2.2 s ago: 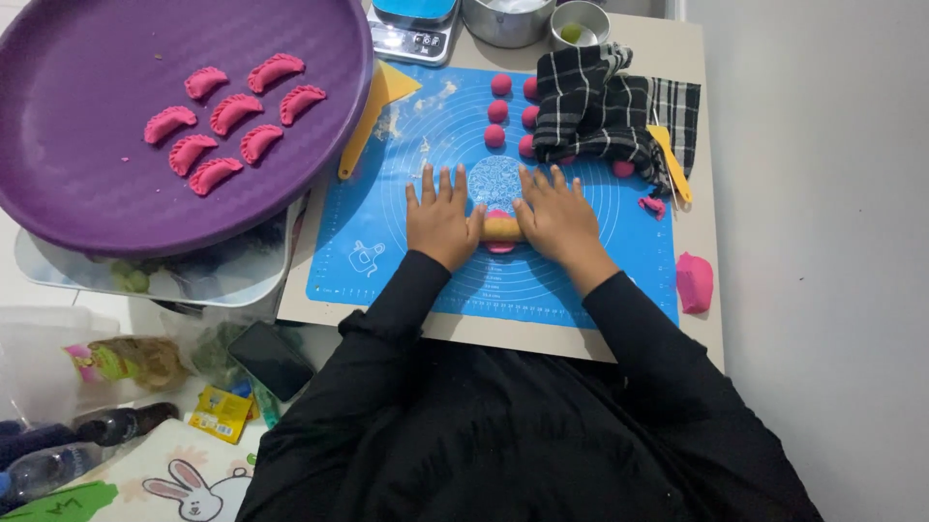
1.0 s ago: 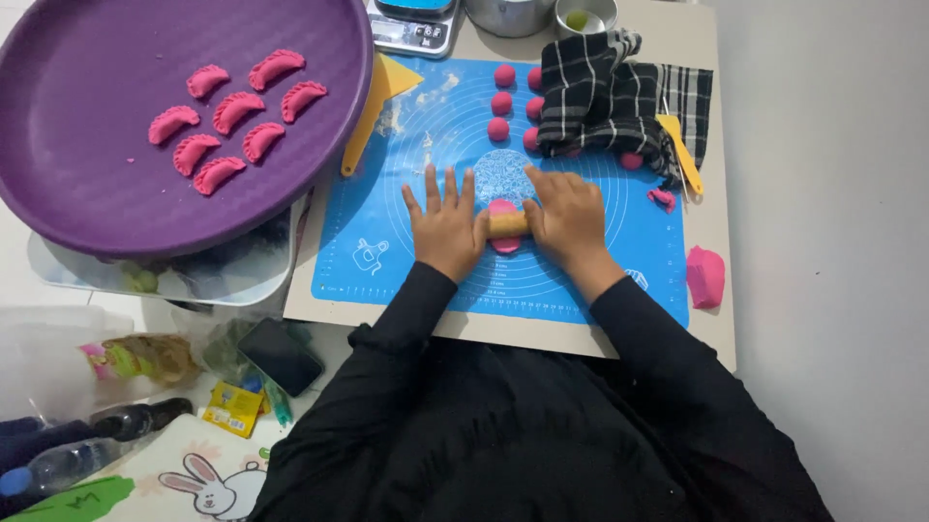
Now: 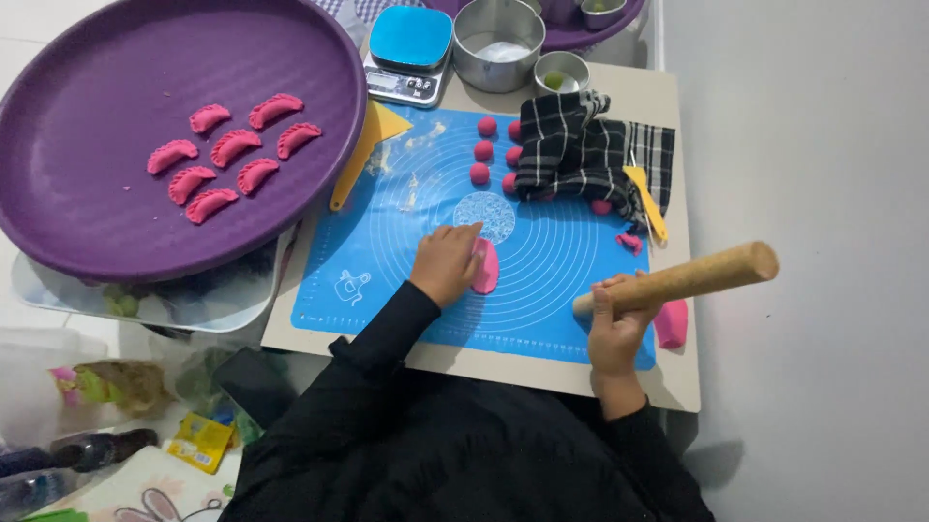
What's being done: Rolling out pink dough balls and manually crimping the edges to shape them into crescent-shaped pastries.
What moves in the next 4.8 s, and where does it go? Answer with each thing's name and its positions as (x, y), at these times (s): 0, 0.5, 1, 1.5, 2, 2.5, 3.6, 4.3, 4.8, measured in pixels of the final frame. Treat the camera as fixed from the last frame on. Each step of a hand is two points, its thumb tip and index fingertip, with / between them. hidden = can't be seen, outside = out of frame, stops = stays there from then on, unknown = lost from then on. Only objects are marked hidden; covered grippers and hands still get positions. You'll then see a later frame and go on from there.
wooden rolling pin: (676, 283) (625, 279) (639, 275) (611, 277) (586, 279) (511, 252) (492, 272) (493, 263) (493, 250)
flattened pink dough piece: (483, 267) (487, 271) (492, 292) (494, 301) (496, 298) (486, 270) (491, 262) (491, 273) (492, 254)
left hand: (485, 255)/(483, 226) (488, 251)/(485, 247) (475, 272)/(477, 257) (483, 288)/(487, 280) (495, 314)/(493, 283) (416, 215)/(428, 168) (474, 248)/(466, 220) (496, 239)/(460, 190) (492, 203)/(452, 162)
right hand: (601, 288)/(640, 273) (583, 292)/(603, 276) (590, 290)/(614, 269) (573, 294)/(587, 286) (564, 301)/(586, 287) (523, 289)/(531, 255) (506, 252)/(521, 231) (509, 231)/(527, 195) (518, 202)/(532, 200)

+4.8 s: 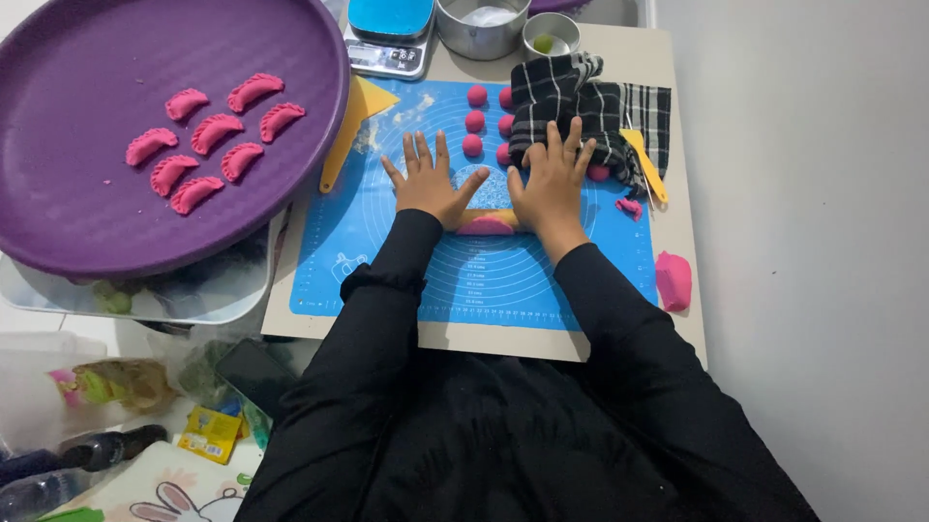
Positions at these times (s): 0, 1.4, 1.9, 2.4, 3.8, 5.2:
wooden rolling pin: (488, 222) (485, 243) (486, 251) (487, 255) (482, 231) (481, 241)
flattened pink dough piece: (488, 226) (485, 234) (486, 242) (485, 251) (484, 238) (482, 235)
left hand: (484, 173)/(440, 133) (494, 270)/(460, 187) (496, 275)/(455, 203) (488, 283)/(453, 218) (491, 252)/(446, 172) (489, 269)/(440, 188)
right hand: (511, 171)/(525, 167) (498, 216)/(515, 196) (499, 242)/(515, 205) (505, 250)/(517, 211) (506, 190)/(516, 148) (519, 219)/(515, 182)

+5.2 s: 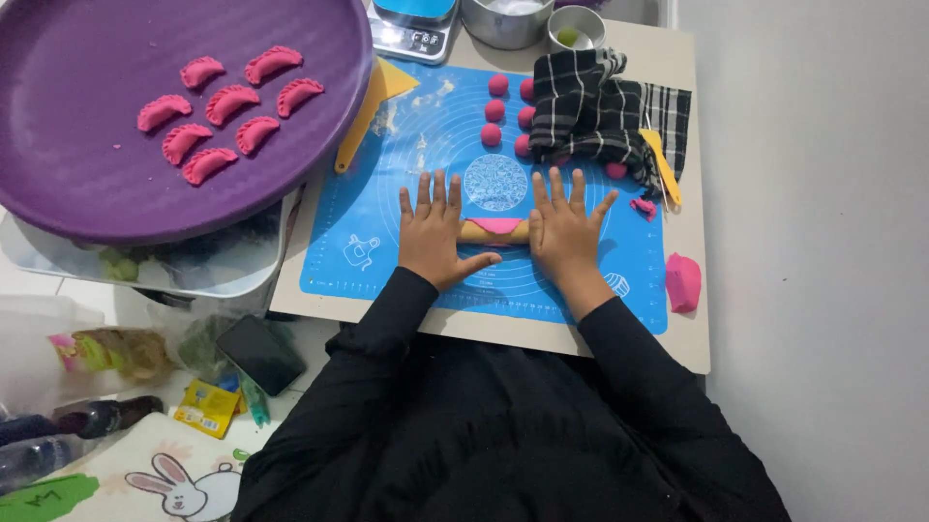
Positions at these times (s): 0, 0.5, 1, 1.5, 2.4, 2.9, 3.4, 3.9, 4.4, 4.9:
wooden rolling pin: (495, 232) (496, 236) (498, 212) (498, 197) (497, 223) (500, 234) (501, 238) (501, 232) (507, 233) (526, 246)
flattened pink dough piece: (496, 226) (496, 233) (501, 213) (498, 197) (497, 217) (499, 234) (499, 239) (512, 233) (521, 238) (513, 223)
left hand: (501, 261)/(458, 176) (502, 274)/(454, 191) (497, 210)/(449, 142) (490, 157)/(441, 113) (499, 252)/(453, 170) (501, 269)/(458, 193) (483, 257)/(468, 219) (497, 239)/(507, 212) (509, 246)/(523, 222) (510, 211)/(517, 223)
right hand: (534, 212)/(533, 175) (531, 221)/(543, 183) (536, 188)/(545, 134) (537, 170)/(556, 105) (538, 205)/(540, 158) (540, 227)/(536, 197) (535, 257)/(531, 222) (538, 251)/(537, 220) (535, 252)/(539, 219) (540, 243)/(540, 229)

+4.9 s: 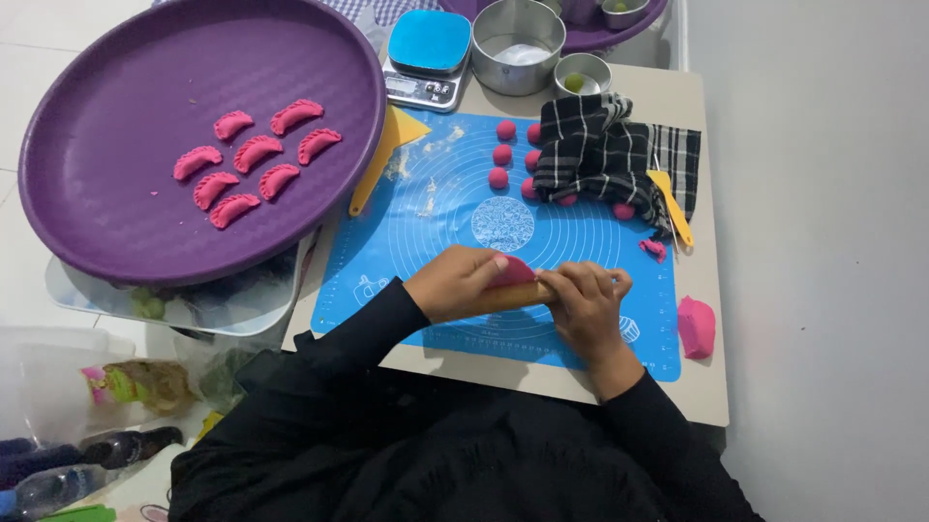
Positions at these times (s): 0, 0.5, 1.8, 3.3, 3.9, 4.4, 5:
wooden rolling pin: (525, 293) (541, 314) (535, 271) (524, 226) stops
flattened pink dough piece: (511, 271) (511, 242) (487, 264) stops
small yellow spatula: (671, 206) (671, 206) (671, 206) (663, 199) (678, 198) (727, 207) (715, 325)
left hand: (506, 260)/(517, 270) (483, 224)/(499, 215) (505, 307)/(463, 252) (442, 276)/(452, 257) (453, 278)/(448, 253) (457, 279)/(456, 259) (465, 292)/(470, 297)
right hand: (542, 288)/(540, 275) (565, 283)/(563, 282) (556, 273)/(569, 259) (665, 230)/(673, 218) (685, 227)/(687, 218) (768, 202)/(779, 191) (779, 287)/(756, 290)

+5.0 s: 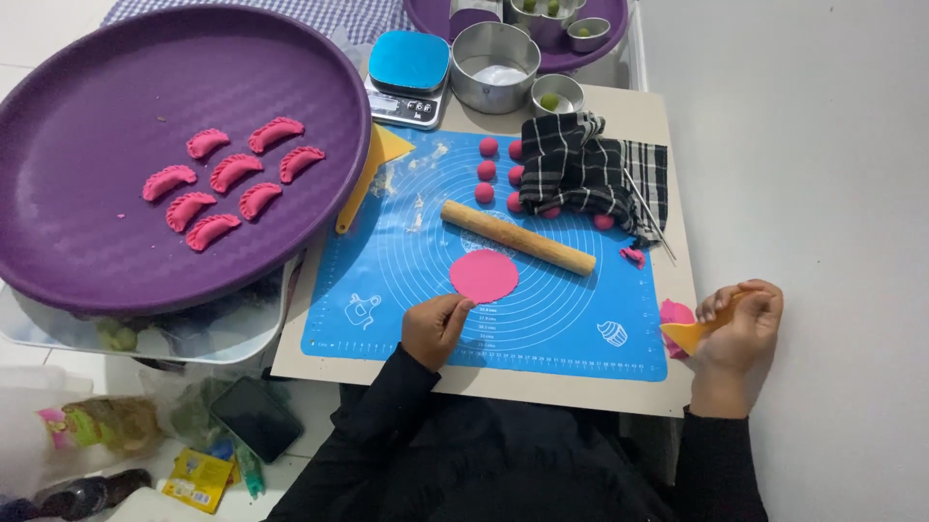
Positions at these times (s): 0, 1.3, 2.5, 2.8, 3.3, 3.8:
small yellow spatula: (705, 323) (695, 324) (695, 323) (694, 324) (691, 326) (730, 309)
left hand: (469, 303)/(471, 309) (439, 293)/(448, 277) (459, 295)/(467, 311) (459, 294)/(468, 303) (438, 289)/(440, 267) (463, 299)/(468, 294)
right hand: (761, 285)/(740, 289) (726, 286)/(723, 287) (724, 285)/(724, 286) (721, 286)/(723, 285) (711, 288)/(716, 290) (792, 290)/(759, 295)

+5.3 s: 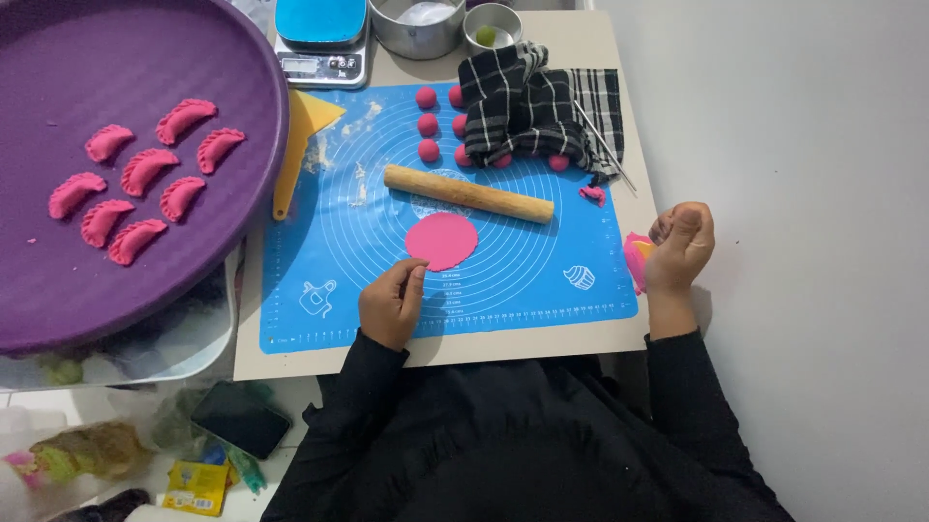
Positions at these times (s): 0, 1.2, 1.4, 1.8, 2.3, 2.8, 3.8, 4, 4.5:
small yellow spatula: (650, 246) (646, 254) (645, 255) (655, 267) (658, 272) (673, 253) (631, 262) (639, 263) (668, 251)
right hand: (704, 209)/(671, 225) (666, 236)/(646, 250) (696, 232)/(663, 241) (703, 231)/(670, 244) (718, 249)/(683, 258) (653, 245)/(664, 246) (631, 273)/(632, 263) (634, 275)/(643, 277) (639, 270)/(647, 267)

